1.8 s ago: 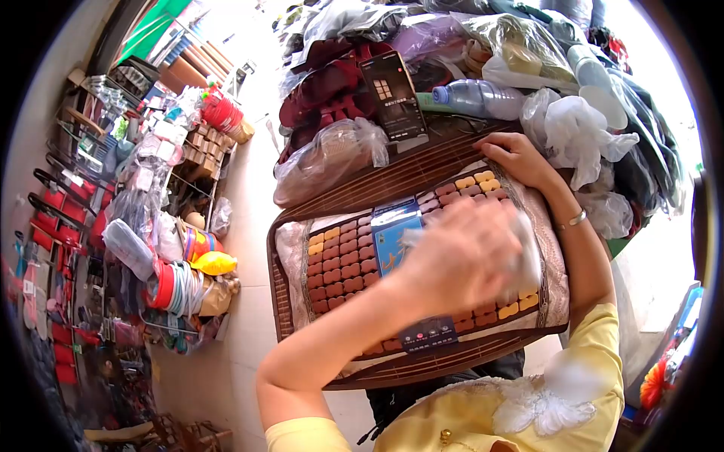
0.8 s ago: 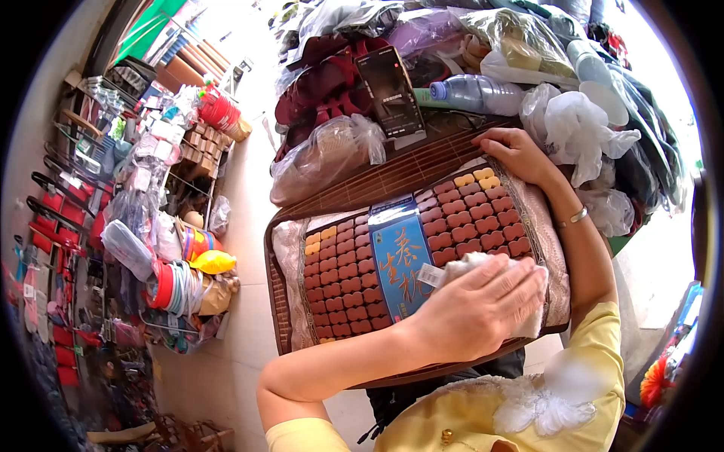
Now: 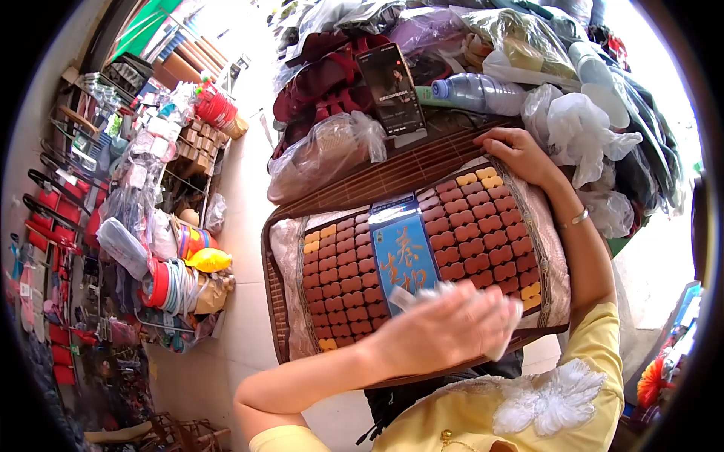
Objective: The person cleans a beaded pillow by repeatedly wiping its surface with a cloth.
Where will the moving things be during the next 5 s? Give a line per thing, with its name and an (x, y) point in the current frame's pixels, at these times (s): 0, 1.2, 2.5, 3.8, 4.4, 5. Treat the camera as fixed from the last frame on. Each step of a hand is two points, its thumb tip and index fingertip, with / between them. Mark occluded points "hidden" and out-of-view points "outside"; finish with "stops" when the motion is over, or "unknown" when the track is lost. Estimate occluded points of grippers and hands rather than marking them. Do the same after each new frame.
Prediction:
white cleaning cloth: (466, 314) (449, 310) (485, 283) (419, 272) (385, 201) (372, 218)
left hand: (473, 334)/(510, 317) (452, 344)/(487, 320) (485, 325)/(525, 279) (416, 311)/(426, 262) (401, 205)/(384, 184) (385, 231)/(372, 192)

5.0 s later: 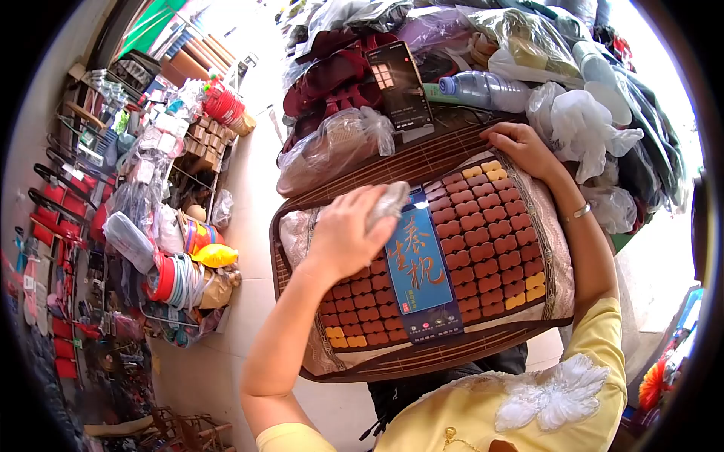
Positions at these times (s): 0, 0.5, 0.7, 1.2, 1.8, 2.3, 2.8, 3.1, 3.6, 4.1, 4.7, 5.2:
white cleaning cloth: (380, 208) (498, 183) (484, 247) (416, 204) (343, 254) (393, 340) (390, 337) (391, 342) (398, 341) (332, 357) (373, 328) (376, 305)
left hand: (393, 221)/(381, 183) (516, 204)/(517, 162) (489, 289)/(521, 238) (429, 215)/(422, 174) (352, 275)/(339, 233) (406, 351)/(414, 339) (415, 370)/(409, 334) (412, 352)/(412, 344) (418, 348)/(417, 338) (344, 359)/(332, 357) (394, 340)/(377, 321) (401, 338)/(381, 290)
right hand: (491, 136)/(483, 137) (491, 131)/(482, 140) (492, 132)/(483, 136) (493, 132)/(487, 137) (493, 133)/(487, 140) (495, 135)/(487, 139) (493, 134)/(492, 148) (494, 133)/(501, 146) (493, 136)/(505, 146) stops

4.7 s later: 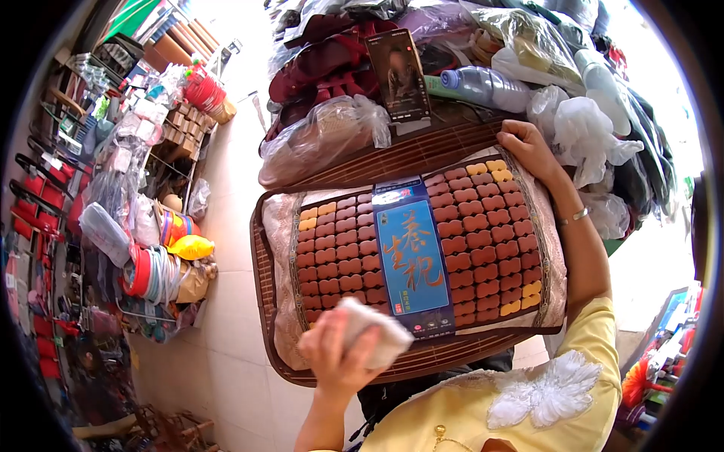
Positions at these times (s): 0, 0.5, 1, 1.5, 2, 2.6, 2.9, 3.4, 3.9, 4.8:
white cleaning cloth: (368, 333) (375, 312) (292, 291) (400, 274) (305, 261) (416, 274) (325, 230) (434, 251) (353, 207) (448, 172)
left hand: (389, 345)/(373, 327) (401, 346)/(380, 295) (293, 295)/(277, 265) (414, 304)/(412, 255) (311, 274)/(297, 241) (434, 309)/(440, 259) (331, 242)/(318, 209) (452, 286)/(464, 234) (357, 216)/(354, 190) (464, 174)/(453, 158)
right hand: (496, 135)/(511, 146) (496, 135)/(511, 146) (495, 135)/(511, 146) (497, 135)/(512, 146) (492, 131)/(503, 142) (475, 163)/(469, 162) (478, 160)/(475, 161) stops

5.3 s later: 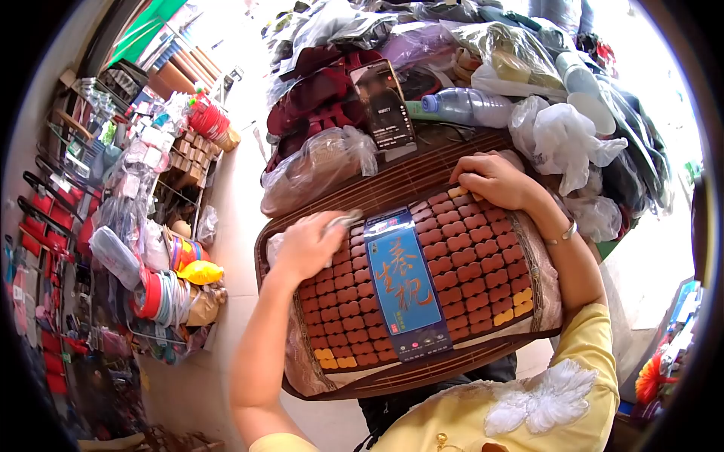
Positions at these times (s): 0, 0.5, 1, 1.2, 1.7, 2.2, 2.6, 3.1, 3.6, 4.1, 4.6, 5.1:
white cleaning cloth: (336, 226) (322, 247) (391, 303) (331, 276) (364, 343) (376, 353) (300, 336) (395, 343) (379, 342) (316, 334) (383, 295) (416, 279)
left hand: (340, 224)/(341, 215) (323, 258)/(323, 230) (409, 334)/(421, 292) (338, 299)/(333, 260) (390, 380)/(396, 346) (404, 390)/(410, 359) (319, 356)/(301, 326) (414, 362)/(426, 349) (406, 365)/(392, 339) (306, 341)/(296, 312) (398, 308)/(382, 262) (430, 296)/(421, 244)

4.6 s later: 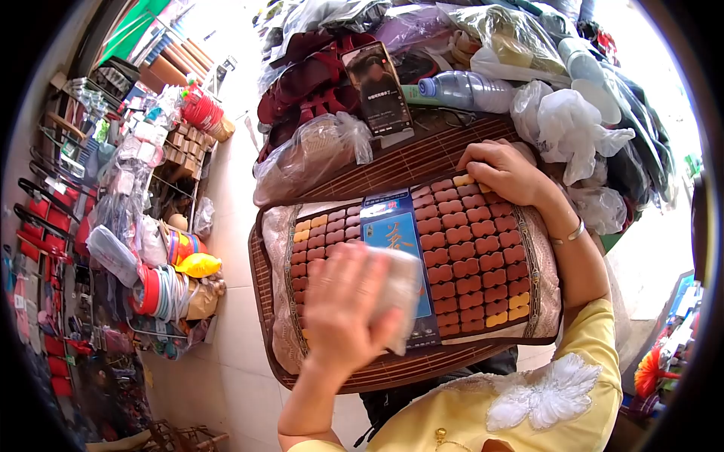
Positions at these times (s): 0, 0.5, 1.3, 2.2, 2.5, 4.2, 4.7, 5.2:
white cleaning cloth: (379, 292) (414, 275) (447, 271) (476, 277) (327, 262) hidden (393, 272) (372, 293)
left hand: (396, 305)/(378, 257) (429, 293)/(419, 238) (457, 288)/(462, 230) (488, 309)/(494, 251) (340, 269)/(327, 229) unknown
right hand: (469, 166)/(467, 169) (468, 166)/(465, 169) (470, 166)/(466, 169) (470, 166)/(467, 167) (470, 164)/(465, 167) (470, 165)/(468, 168) (470, 166)/(466, 168) (402, 319)/(371, 254)

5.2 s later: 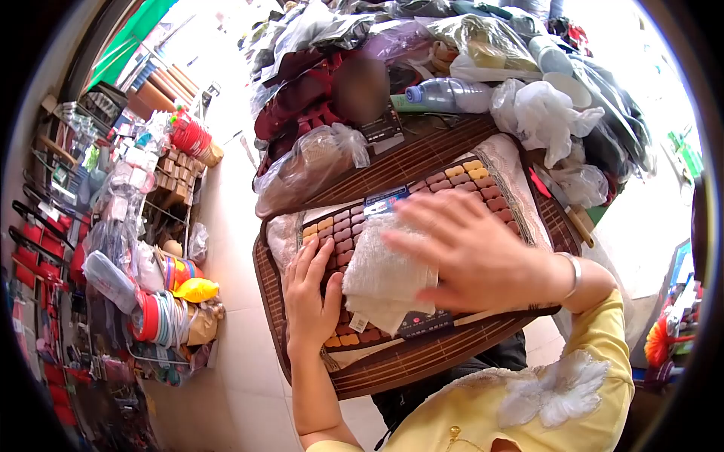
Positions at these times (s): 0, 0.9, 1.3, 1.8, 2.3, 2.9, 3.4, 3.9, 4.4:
white cleaning cloth: (387, 271) (401, 298) (526, 263) (489, 298) (409, 320) (496, 268) (516, 243) (514, 205) (445, 264)
left hand: (336, 273)/(327, 242) (317, 295)/(305, 264) (316, 302)/(303, 268) (319, 315)/(307, 279) (337, 286)/(330, 259) (370, 213)/(366, 198) (368, 233)/(362, 210) (364, 232)/(360, 209) (362, 229)/(363, 209)
right hand: (416, 295)/(384, 233) (376, 360)/(378, 337) (503, 296)/(513, 283) (463, 329)/(459, 339) (409, 347)/(391, 334) (474, 306)/(492, 253) (520, 253)/(509, 204) (493, 223)/(490, 168) (434, 341)/(395, 301)

